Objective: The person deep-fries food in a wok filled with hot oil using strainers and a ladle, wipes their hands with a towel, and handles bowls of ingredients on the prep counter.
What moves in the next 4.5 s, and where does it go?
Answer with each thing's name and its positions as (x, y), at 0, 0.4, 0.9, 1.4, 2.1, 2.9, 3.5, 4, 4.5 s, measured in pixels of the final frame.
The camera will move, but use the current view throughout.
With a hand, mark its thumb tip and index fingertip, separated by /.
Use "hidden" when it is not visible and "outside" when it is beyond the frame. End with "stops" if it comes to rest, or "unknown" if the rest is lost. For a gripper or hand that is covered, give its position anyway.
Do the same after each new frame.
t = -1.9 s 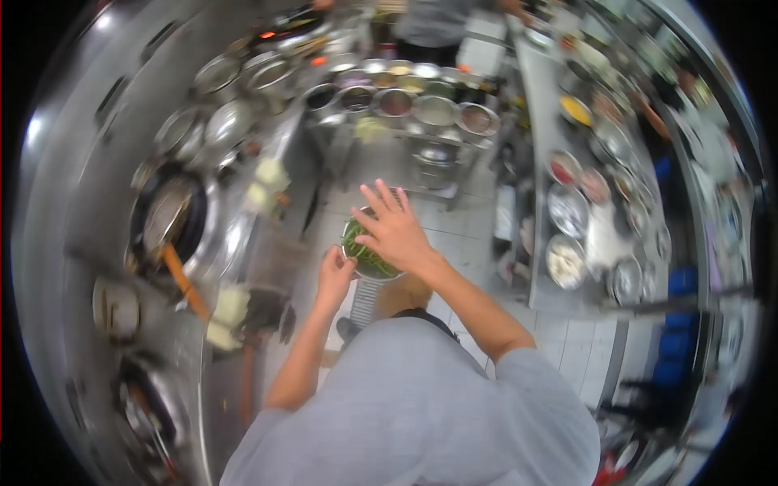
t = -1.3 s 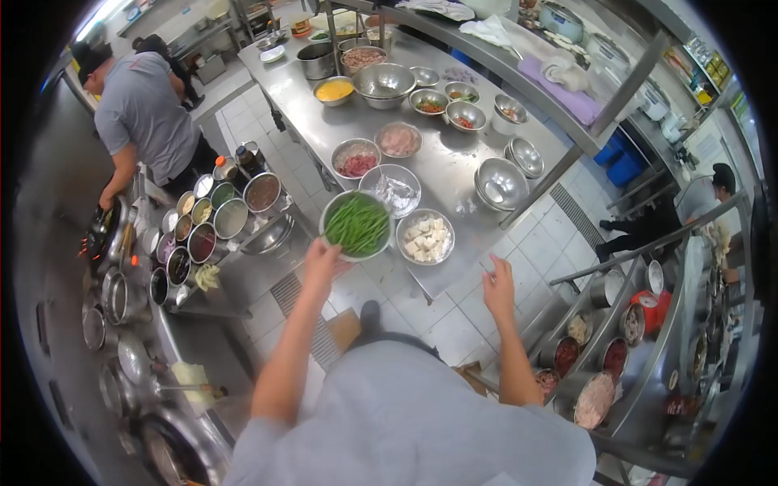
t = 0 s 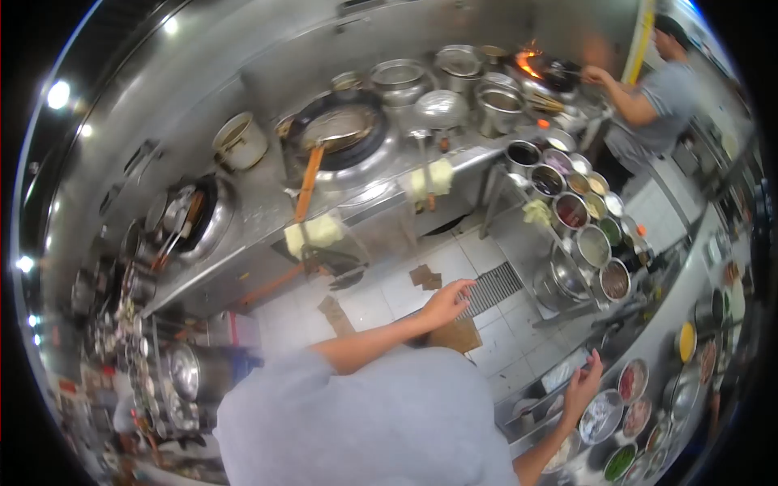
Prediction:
left hand: (467, 300)/(473, 281) (336, 243)/(331, 229) (304, 252)/(303, 245) (299, 244)/(299, 237) (500, 197)/(512, 178) (447, 276)/(446, 276) (423, 277)/(422, 280) (399, 308)/(400, 302) (320, 290)/(324, 290)
right hand: (577, 367)/(591, 350) (431, 247)/(431, 223) (363, 231)/(360, 222) (340, 240)/(331, 225) (523, 224)/(530, 223) (636, 301)/(636, 308) (620, 313)/(622, 323) (514, 344)/(510, 351) (462, 224)/(469, 218)

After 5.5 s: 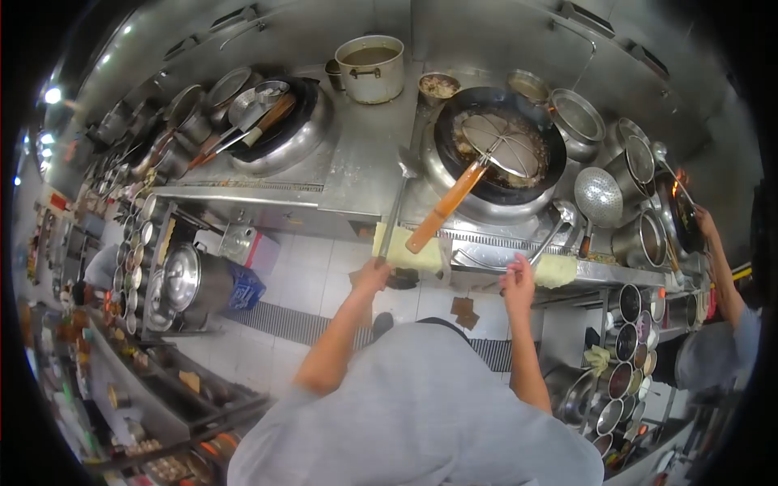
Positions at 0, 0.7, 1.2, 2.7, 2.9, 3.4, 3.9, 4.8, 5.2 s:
wire strainer with wooden handle: (496, 148) (496, 147) (491, 83) (487, 77) (488, 87) (490, 114) (493, 105) (477, 89) (490, 102)
long metal spatula: (396, 207) (548, 137) (602, 166) (560, 197) (567, 189) (550, 200) (574, 203) (558, 200) (570, 213)
left hand: (390, 262)/(388, 264) (434, 226)/(435, 199) (439, 149)/(443, 123) (433, 148)/(434, 121) (426, 169)/(429, 139) (432, 212)/(436, 179) (442, 214)/(444, 176) (441, 195)/(440, 163) (457, 172)/(465, 147)
right hand: (509, 269)/(514, 254) (532, 213)/(533, 208) (631, 221)/(636, 204) (599, 229)/(597, 222) (610, 223)/(609, 217) (581, 230)/(582, 225) (616, 240)/(615, 230) (591, 242)/(589, 231) (571, 280)/(571, 277)

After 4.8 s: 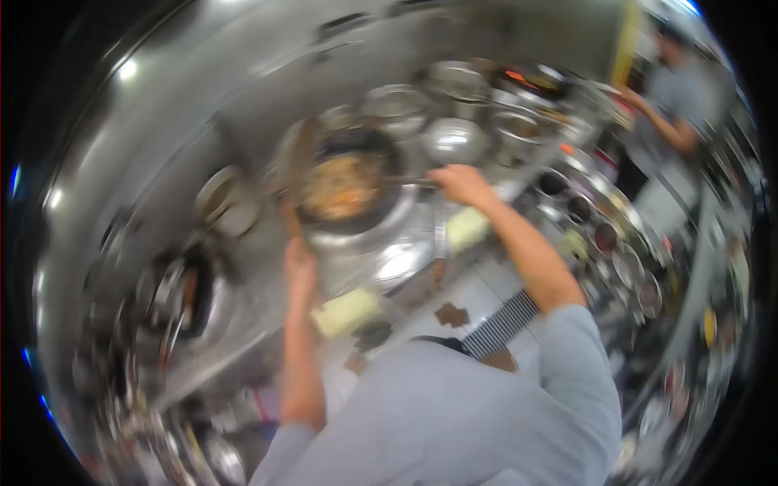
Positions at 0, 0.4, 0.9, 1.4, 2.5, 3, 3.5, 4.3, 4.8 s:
wire strainer with wooden handle: (295, 160) (334, 166) (331, 152) (301, 160) (269, 172) (275, 184) (307, 158) (333, 139) (352, 140)
long metal spatula: (404, 181) (438, 190) (420, 191) (401, 173) (359, 184) (370, 158) (378, 192) (395, 161) (402, 181)
left hand: (312, 258)/(295, 238) (318, 231)/(310, 210) (308, 229)/(304, 207) (294, 268)/(283, 240) (293, 282)/(273, 252) (298, 281)/(282, 258) (299, 241)/(290, 220) (331, 219)/(320, 197) (340, 220)/(332, 196)
right hand: (442, 185)/(433, 179) (454, 224)/(453, 221) (453, 218)/(447, 205) (440, 178)/(437, 170) (401, 183)/(398, 181) (414, 183)/(407, 168) (422, 199)/(413, 186) (427, 144)/(432, 147) (436, 189)/(435, 182)

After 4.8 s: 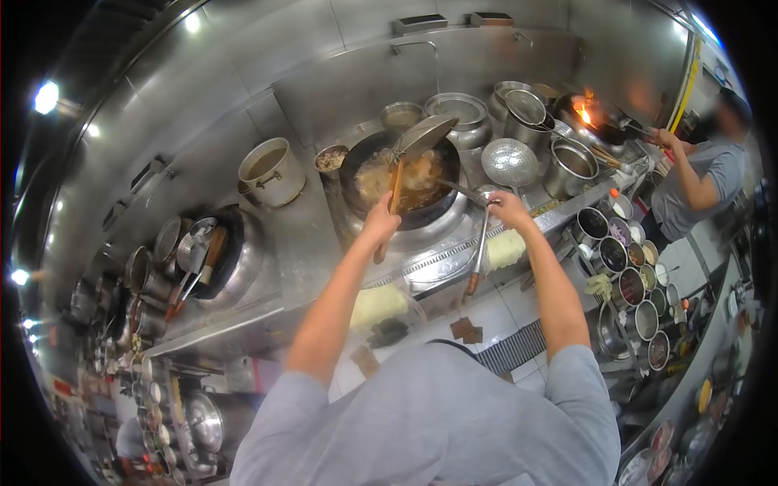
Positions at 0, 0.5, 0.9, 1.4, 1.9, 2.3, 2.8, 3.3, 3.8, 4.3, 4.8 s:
wire strainer with wooden handle: (421, 139) (405, 128) (385, 138) (409, 158) (404, 155) (411, 154) (363, 150) (375, 155) (375, 154) (353, 132) (391, 139)
long metal spatula: (459, 190) (456, 177) (441, 180) (454, 179) (454, 192) (466, 177) (465, 162) (429, 174) (435, 173) (441, 200) (469, 174)
left hand: (393, 214)/(389, 189) (375, 230)/(369, 202) (356, 252)/(348, 220) (375, 260)/(370, 232) (380, 255)/(372, 228) (395, 249)/(385, 223) (349, 266)/(339, 235) (358, 237)/(350, 216) (356, 242)/(348, 217) (334, 228)/(325, 202) (367, 216)/(364, 189)
right hand: (491, 205)/(491, 198) (492, 189)/(487, 180) (492, 203)/(491, 190) (484, 174)/(485, 165) (494, 183)/(491, 181) (501, 179)/(498, 171) (509, 191)/(505, 176) (467, 194)/(463, 181) (484, 203)/(476, 187) (497, 236)/(491, 219) (493, 239)/(499, 218)

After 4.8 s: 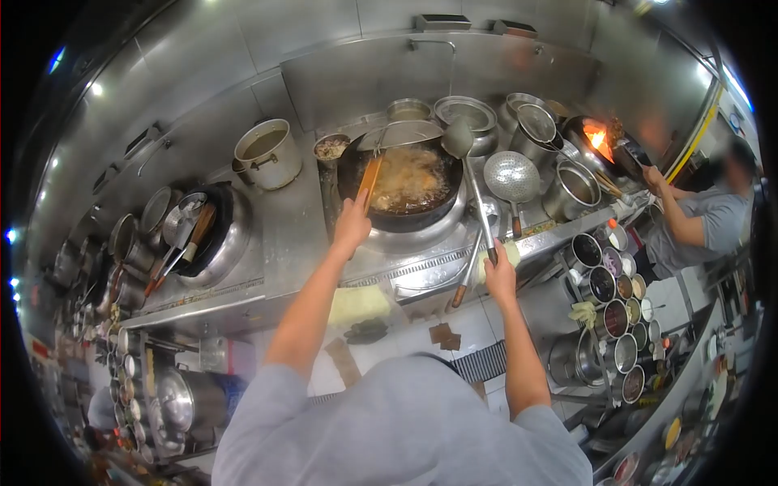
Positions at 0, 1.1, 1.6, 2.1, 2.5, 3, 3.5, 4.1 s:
wire strainer with wooden handle: (396, 137) (390, 170) stops
long metal spatula: (474, 188) (493, 210) (404, 286) (350, 282) stops
left hand: (362, 217)/(363, 188) (313, 246)/(311, 222) (296, 252)/(279, 228) (327, 396)/(320, 384) (335, 409)/(338, 399) (371, 381)/(375, 372) (441, 397)/(449, 388) (502, 372)/(505, 370)
right hand: (488, 258)/(497, 237) (504, 272)/(510, 253) (464, 333)/(458, 309) (365, 325)/(372, 303) (459, 396)/(459, 388) (525, 464)/(542, 459) (537, 485)/(555, 484) (523, 478)/(533, 483)

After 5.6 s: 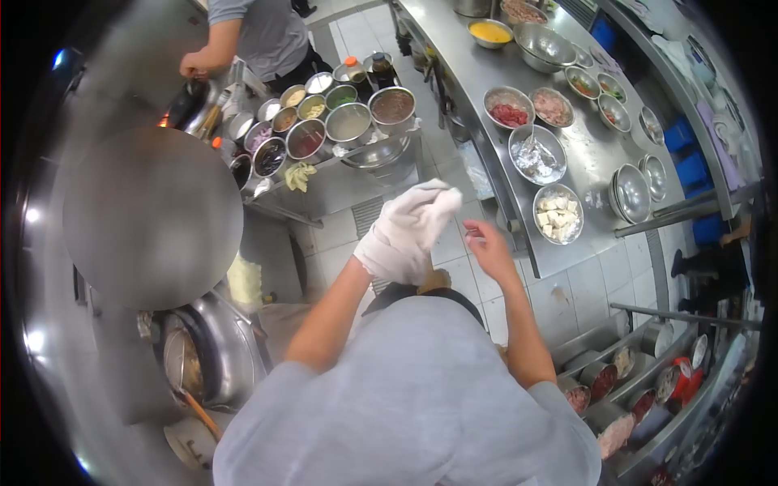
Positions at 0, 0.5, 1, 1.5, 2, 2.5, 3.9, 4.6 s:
white towel: (407, 228) (391, 230) (362, 254) (350, 290) (340, 330) (331, 365) (240, 421) (149, 417)
left hand: (442, 217)/(451, 198) (353, 233)/(353, 211) (317, 281)/(305, 264) (312, 323)/(308, 304) (293, 411)/(294, 385) (291, 444)/(290, 426) outside unknown
right hand: (466, 237)/(461, 227) (430, 187)/(415, 185) (366, 218)/(359, 218) (350, 275)/(334, 273) (307, 294)/(302, 307) (299, 377)/(300, 382) (167, 462)/(151, 469) unknown

